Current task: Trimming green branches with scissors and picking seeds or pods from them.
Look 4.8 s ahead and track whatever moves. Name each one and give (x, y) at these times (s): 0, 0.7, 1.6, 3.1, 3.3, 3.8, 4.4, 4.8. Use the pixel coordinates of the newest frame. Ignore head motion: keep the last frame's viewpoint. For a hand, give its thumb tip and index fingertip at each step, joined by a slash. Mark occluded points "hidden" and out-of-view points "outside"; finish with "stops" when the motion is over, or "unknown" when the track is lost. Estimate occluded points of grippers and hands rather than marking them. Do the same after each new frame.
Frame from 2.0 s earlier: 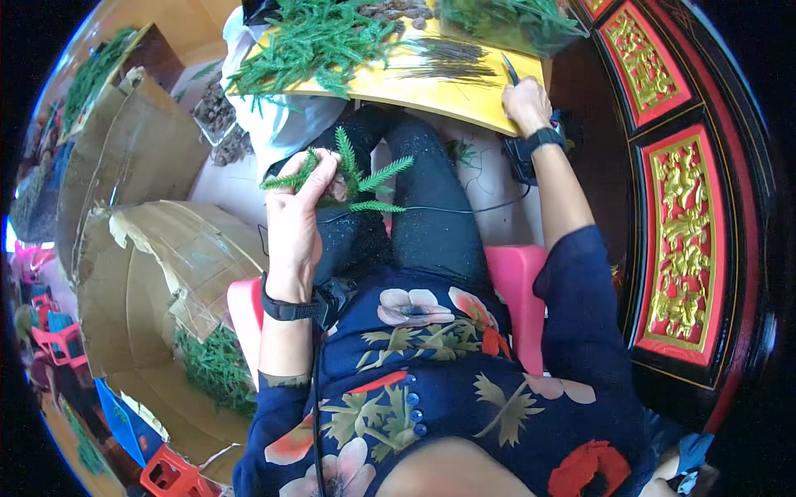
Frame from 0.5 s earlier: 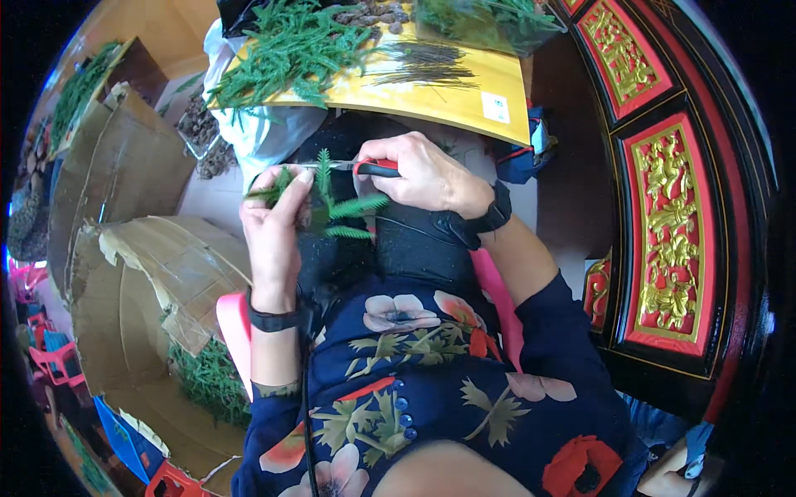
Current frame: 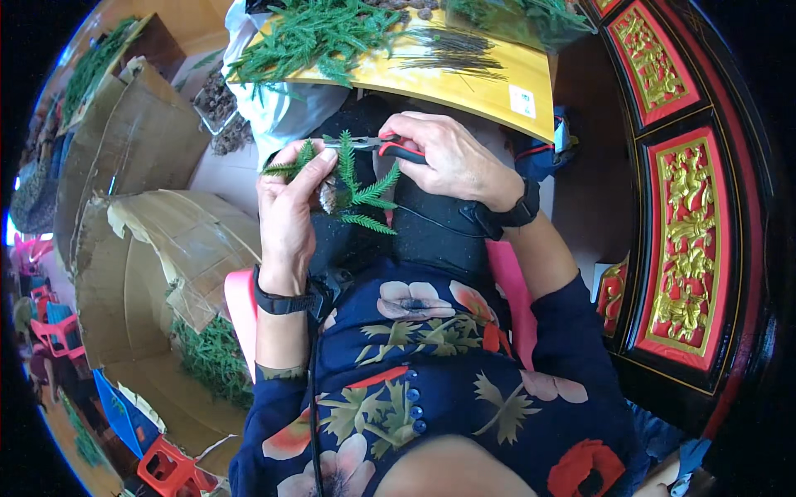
red and black pliers: (381, 145) (382, 137) (368, 151) (319, 130) (309, 120) (329, 128) (330, 136) (330, 142)
green sprig with pine cone: (336, 189) (334, 168) (313, 170) (296, 167) (294, 162) (294, 146) (300, 152) (300, 156)
left hand: (327, 150)/(326, 146) (327, 148)/(326, 141) (311, 147)/(305, 138) (280, 143)/(289, 141) (277, 145)/(284, 138) (282, 137)/(283, 122) (286, 141)/(288, 130) (287, 142)/(291, 134)
right hand: (403, 158)/(391, 141) (395, 155)/(397, 147) (383, 182)/(390, 162) (363, 131)/(351, 109) (356, 118)/(336, 90) (359, 160)/(344, 151) (360, 167)/(353, 152) (363, 178)/(350, 162)

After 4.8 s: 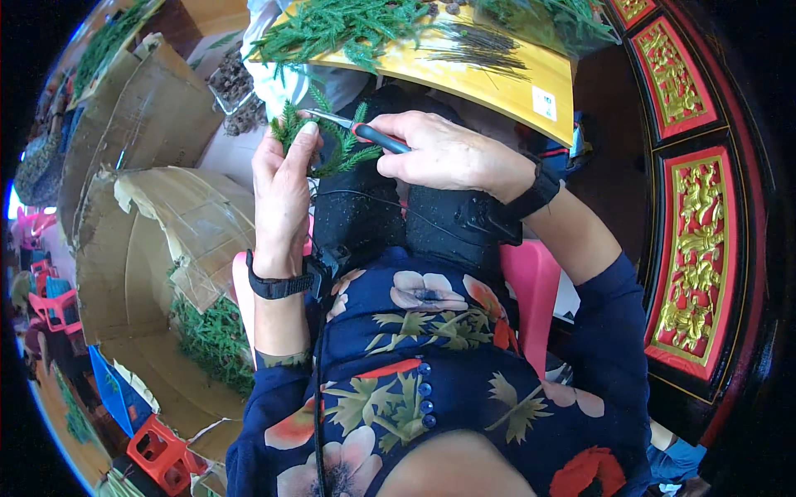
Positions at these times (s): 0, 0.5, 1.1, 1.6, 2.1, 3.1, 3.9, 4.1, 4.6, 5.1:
red and black pliers: (356, 128) (357, 130) (365, 123) (362, 126) (372, 122) (368, 117) (450, 12) outside outside (546, 68)
green sprig with pine cone: (325, 139) (327, 142) (322, 139) (322, 136) (330, 142) (335, 140) (378, 12) outside outside hidden
left hand: (312, 124)/(316, 117) (311, 124)/(316, 117) (310, 125)/(315, 115) (318, 125)/(322, 116) (311, 122)/(324, 128) (324, 134)/(331, 124) (316, 129)/(286, 100) (332, 133)/(305, 103) (336, 136)/(314, 108) (341, 138)/(320, 109)
right hand: (387, 166)/(374, 149) (388, 163)/(374, 141) (395, 155)/(385, 130) (393, 155)/(384, 134) (402, 159)/(391, 138) (395, 151)/(385, 130) (443, 49)/(442, 46) outside outside (528, 79)/(551, 75)

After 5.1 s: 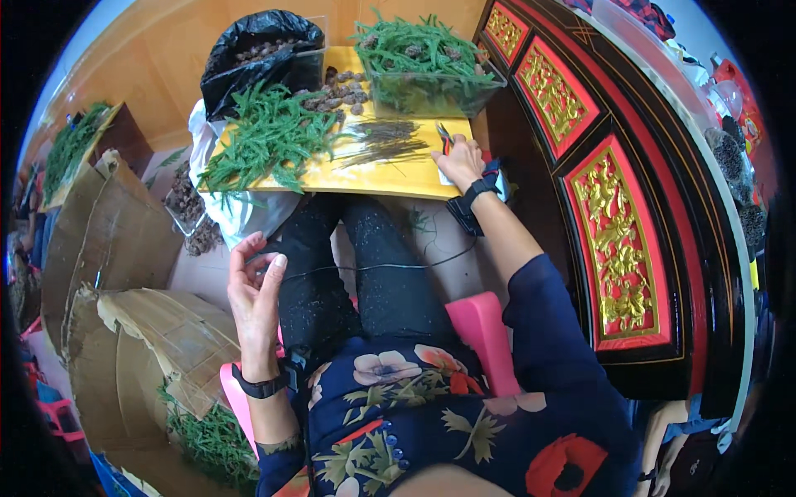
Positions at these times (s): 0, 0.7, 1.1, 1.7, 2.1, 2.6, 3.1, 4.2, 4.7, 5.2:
small brown pine cone: hidden hidden hidden hidden hidden hidden (347, 98) (281, 242) (282, 243) (295, 251)
thin brown wire: hidden hidden hidden hidden (404, 140) (399, 161) (392, 164) (301, 250) (297, 254) (306, 252)
left hand: (283, 259)/(262, 237) (288, 261)/(268, 236) (284, 258)/(265, 234) (284, 258)/(264, 234) (316, 223)/(303, 201) (355, 112)/(348, 107) (349, 98)/(341, 96) (270, 254)/(268, 225) (273, 257)/(271, 226) (279, 260)/(283, 232)
right hand: (435, 153)/(455, 141) (396, 167)/(407, 166) (403, 173)/(406, 173) (401, 148)/(403, 150) (418, 137)/(417, 137) (414, 167)/(408, 159) (404, 171)/(399, 162) (318, 253)/(313, 243) (312, 261)/(313, 253) (317, 258)/(317, 249)

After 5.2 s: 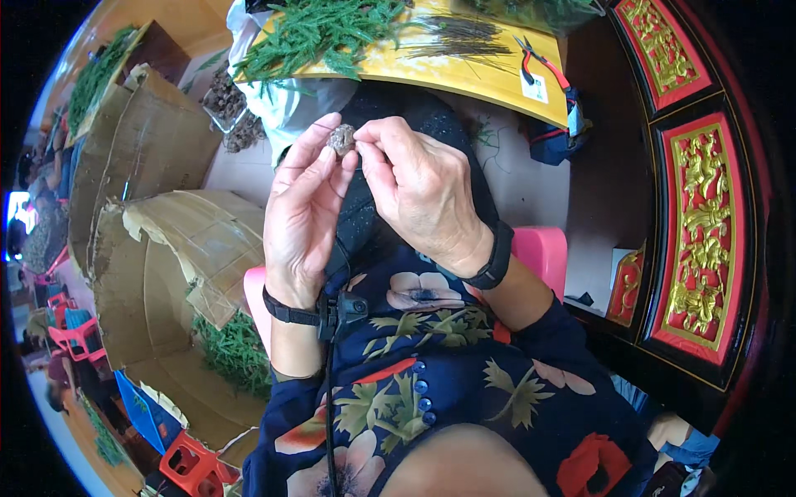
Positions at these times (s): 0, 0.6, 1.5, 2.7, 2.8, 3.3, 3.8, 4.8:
small brown pine cone: (342, 139) (344, 139) (335, 146) (359, 170) (361, 172) (349, 170) (360, 175) (356, 175)
thin brown wire: (356, 140) (356, 150) (351, 154) (377, 150) (379, 150) (369, 145) (375, 134) (371, 133)
left hand: (320, 149)/(328, 117) (307, 144)/(323, 121) (302, 148)/(319, 126) (330, 149)/(353, 147) (335, 150)/(357, 150) (324, 154)/(342, 149) (351, 156)/(344, 136) (352, 156)/(365, 171)
right hand: (369, 149)/(371, 138) (372, 156)/(377, 145) (371, 159)/(375, 153) (404, 141)/(402, 137) (404, 145)/(399, 137) (388, 151)/(379, 141) (373, 156)/(367, 148) (374, 145)/(370, 147)

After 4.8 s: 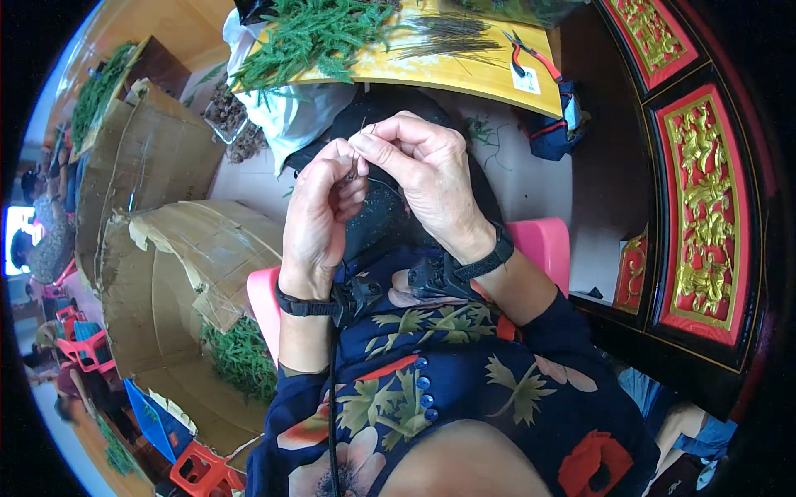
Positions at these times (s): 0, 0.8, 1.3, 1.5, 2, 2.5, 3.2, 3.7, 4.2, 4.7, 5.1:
small brown pine cone: (348, 174) (338, 177) (343, 178) (346, 176) (355, 165) (353, 165) (368, 175) (370, 176) (364, 158) (397, 142) (419, 132)
thin brown wire: (361, 132) (357, 146) (359, 147) (359, 144) (361, 139) (363, 133) (375, 143) (368, 138) (362, 133) (371, 129) (430, 108)
left hand: (343, 155)/(357, 169) (335, 158)/(347, 178) (339, 157)/(358, 179) (339, 159)/(359, 178) (364, 157)/(361, 167) (342, 147)/(358, 167) (359, 155)/(374, 178) (365, 159)/(374, 175) (352, 146)/(364, 158) (372, 147)/(369, 151) (396, 48)/(380, 35)
right hand: (364, 143)/(361, 146) (376, 168)/(358, 158) (378, 160)/(364, 158) (378, 160)/(367, 156) (385, 153)/(379, 144) (383, 161)/(367, 145) (397, 163)/(383, 157) (391, 162)/(388, 152) (372, 144)/(374, 143) (379, 136)/(372, 141) (433, 117)/(424, 122)

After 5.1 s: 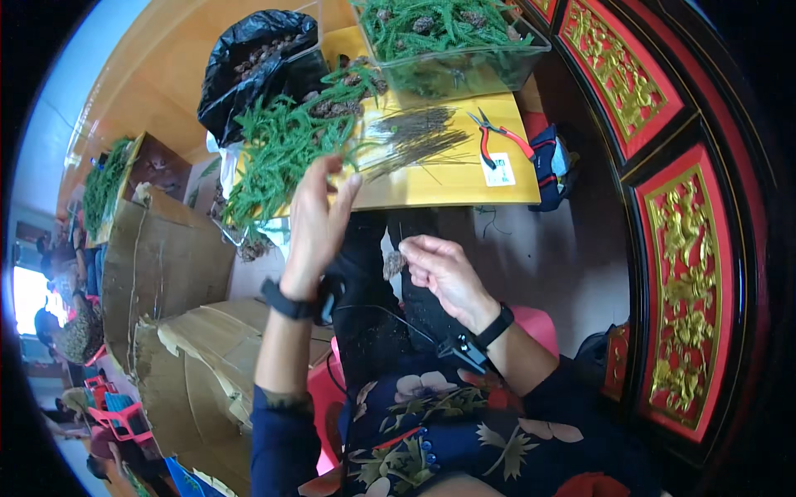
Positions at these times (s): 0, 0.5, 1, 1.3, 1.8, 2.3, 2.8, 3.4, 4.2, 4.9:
small brown pine cone: (394, 263) (387, 287) (385, 287) (377, 296) (349, 257) (376, 262) (390, 255) (386, 269) (389, 276) (392, 277)
thin brown wire: (400, 236) (390, 255) (389, 255) (377, 264) (349, 223) (378, 232) (391, 225) (391, 242) stops
green sprig with pine cone: (338, 102) (341, 79) (300, 63) (284, 140) (296, 203) (325, 184) outside (492, 8) hidden hidden
green sprig: hidden hidden hidden hidden hidden hidden hidden hidden (304, 116) (283, 91)
left hand: (356, 179)/(339, 162) (374, 105)/(365, 95) (294, 62)/(287, 53) (262, 166)/(261, 141) (280, 237)/(279, 211) (294, 212)/(296, 192) outside (481, 11)/(489, 6) (297, 115)/(296, 110) (257, 87)/(261, 79)
right hand: (405, 246)/(397, 251) (396, 265)/(387, 271) (394, 266)/(385, 272) (385, 276)/(379, 280) (359, 232)/(349, 229) (388, 244)/(375, 237) (401, 238)/(388, 235) (392, 250)/(382, 246) (397, 255)/(386, 251) (399, 256)/(387, 254)

